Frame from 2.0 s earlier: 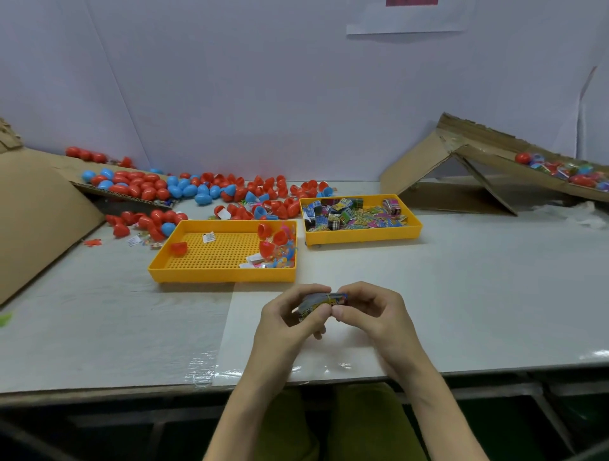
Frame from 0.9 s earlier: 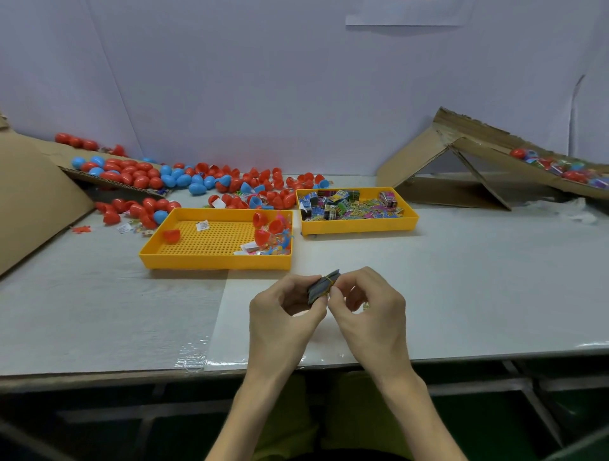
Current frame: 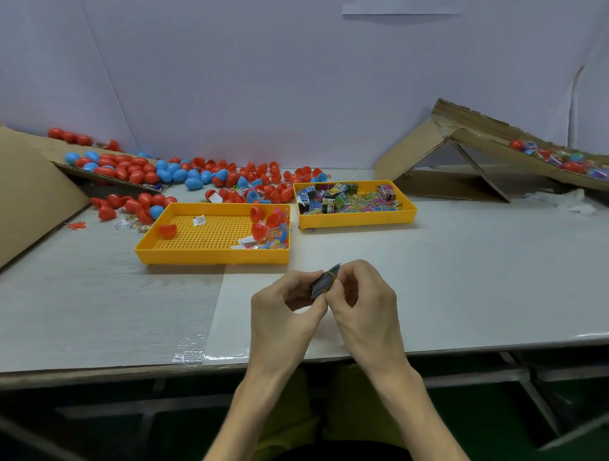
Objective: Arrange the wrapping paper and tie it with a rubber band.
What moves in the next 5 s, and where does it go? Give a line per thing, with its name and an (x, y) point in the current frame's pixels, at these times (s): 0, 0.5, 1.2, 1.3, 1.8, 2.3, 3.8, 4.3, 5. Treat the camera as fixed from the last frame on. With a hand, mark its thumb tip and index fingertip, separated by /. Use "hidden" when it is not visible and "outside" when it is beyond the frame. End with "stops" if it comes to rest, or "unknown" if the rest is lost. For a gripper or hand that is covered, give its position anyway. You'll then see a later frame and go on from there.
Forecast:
bundle of printed wrappers with rubber band: (324, 281) (319, 279) (319, 271) (318, 271) (309, 271) (316, 282) (317, 287) stops
left hand: (328, 295)/(327, 273) (320, 291)/(319, 270) (314, 279)/(317, 264) (314, 278)/(315, 265) (300, 269)/(304, 262) (317, 287)/(317, 270) (334, 290)/(328, 275) (330, 297)/(318, 287) (322, 302)/(319, 281)
right hand: (332, 281)/(336, 284) (323, 290)/(326, 294) (324, 286)/(324, 280) (325, 287)/(322, 280) (333, 278)/(334, 271) (325, 287)/(327, 277) (327, 291)/(329, 282) stops

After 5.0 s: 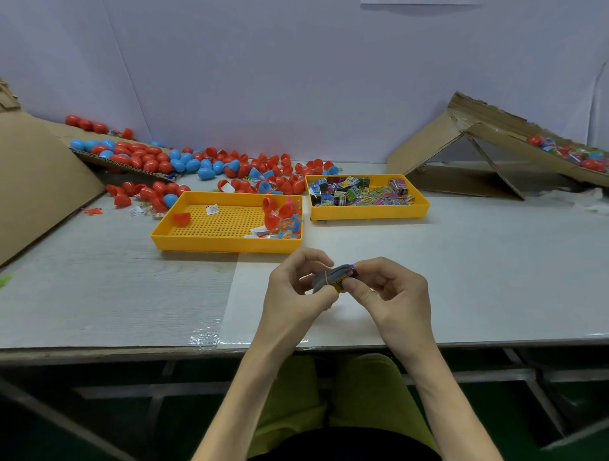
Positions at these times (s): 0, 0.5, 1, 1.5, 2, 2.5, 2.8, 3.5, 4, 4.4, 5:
bundle of printed wrappers with rubber band: (334, 278) (337, 276) (345, 267) (341, 264) (346, 265) (350, 266) (338, 268) (351, 285) stops
blue wrapper sleeve: hidden hidden hidden hidden hidden hidden (339, 265) (359, 260) (342, 269) (340, 268) (338, 278)
left hand: (337, 290)/(334, 270) (342, 290)/(340, 280) (339, 278)/(338, 263) (337, 275)/(335, 251) (338, 281)/(336, 262) (336, 272)/(332, 253) (336, 276)/(334, 255) (342, 293)/(347, 274) (344, 274)/(347, 267) (335, 269)/(339, 268) (332, 271)/(341, 261)
right hand: (342, 281)/(348, 270) (347, 276)/(353, 268) (357, 267)/(357, 260) (351, 268)/(360, 254) (345, 276)/(356, 236) (344, 279)/(352, 260) (348, 274)/(349, 266) (365, 259)/(367, 253) (351, 269)/(355, 255) (348, 274)/(348, 260) (346, 273)/(344, 261)

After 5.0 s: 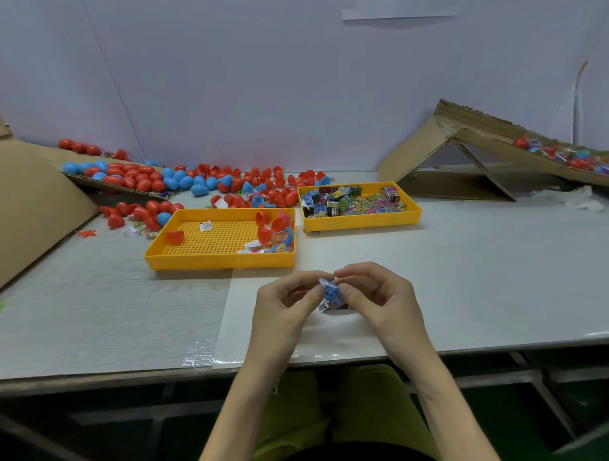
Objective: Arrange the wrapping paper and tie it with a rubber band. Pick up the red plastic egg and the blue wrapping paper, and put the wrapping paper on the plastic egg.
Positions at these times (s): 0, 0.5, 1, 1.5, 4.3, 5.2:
blue wrapper sleeve: (330, 291) (330, 288) (335, 284) (345, 284) hidden hidden
left hand: (324, 283)/(333, 273) (323, 282)/(326, 267) (325, 285)/(331, 268) (330, 290)/(344, 261) unknown
right hand: (339, 285)/(335, 274) (344, 284)/(344, 273) (334, 289)/(346, 278) (345, 282)/(353, 278) unknown

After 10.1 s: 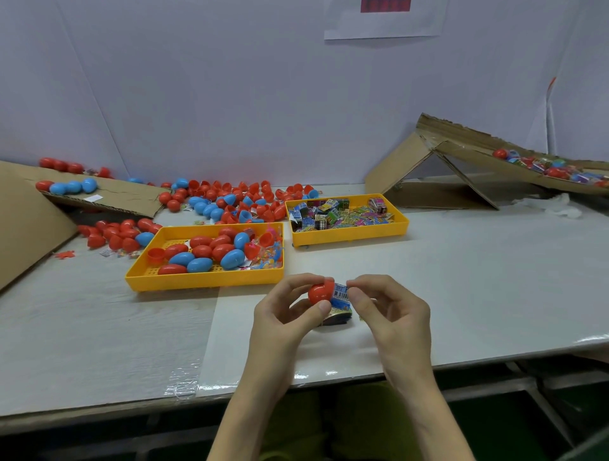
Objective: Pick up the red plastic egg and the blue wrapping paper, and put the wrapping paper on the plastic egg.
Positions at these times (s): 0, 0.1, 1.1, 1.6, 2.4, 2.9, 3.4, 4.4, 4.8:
blue wrapper sleeve: (341, 296) (341, 296) (341, 299) (334, 287) (307, 253) (299, 257) (300, 258) (298, 262) (299, 263)
red plastic egg: (323, 292) (324, 293) (327, 298) (324, 292) (309, 265) (302, 269) stops
left hand: (332, 301)/(324, 279) (333, 300)/(327, 275) (334, 305)/(339, 276) (329, 295)/(323, 274) (304, 267)/(305, 257) (287, 266)/(300, 260) (292, 269)/(300, 262) (293, 271)/(300, 256) (294, 271)/(302, 255)
right hand: (351, 286)/(347, 283) (351, 288)/(347, 285) (349, 288)/(344, 284) (347, 295)/(357, 279) (305, 283)/(318, 251) (305, 286)/(312, 257) (304, 284)/(316, 251) (303, 287)/(310, 256) (305, 288)/(312, 261)

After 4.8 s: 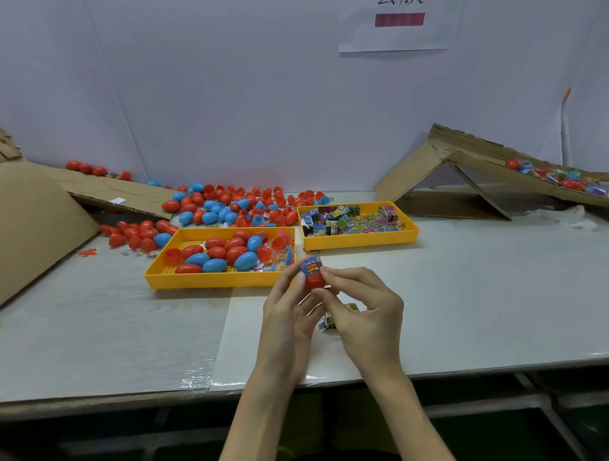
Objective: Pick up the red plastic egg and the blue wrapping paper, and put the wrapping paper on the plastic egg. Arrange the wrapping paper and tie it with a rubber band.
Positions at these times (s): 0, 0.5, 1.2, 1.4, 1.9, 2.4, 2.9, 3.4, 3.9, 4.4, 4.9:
bundle of printed wrappers with rubber band: (332, 318) (332, 318) (332, 318) (332, 318) (332, 318) (332, 318) (332, 318) (332, 318) (332, 318) (346, 316) (340, 317)
blue wrapper sleeve: (311, 266) (316, 267) (314, 269) (312, 272) (321, 272) (322, 276) (318, 276) (321, 274) (337, 267) (386, 209) (504, 149)
red plastic egg: (314, 275) (322, 274) (325, 272) (321, 275) (326, 272) (324, 276) (325, 276) (327, 275) (340, 264) (389, 205) (517, 152)
left hand: (306, 274)/(314, 258) (308, 273)/(317, 259) (304, 272)/(316, 256) (304, 272)/(317, 259) (311, 273)/(317, 263) (308, 268)/(321, 261) (302, 269)/(314, 255) (319, 278)/(320, 259) (314, 274)/(311, 247) (363, 334)/(351, 268) (336, 328)/(344, 278)
right hand: (316, 290)/(324, 264) (319, 289)/(328, 265) (316, 282)/(323, 251) (317, 290)/(323, 259) (324, 279)/(323, 261) (329, 282)/(325, 260) (323, 285)/(327, 259) (321, 289)/(326, 262) (335, 277)/(340, 259) (383, 212)/(377, 211) (385, 236)/(372, 232)

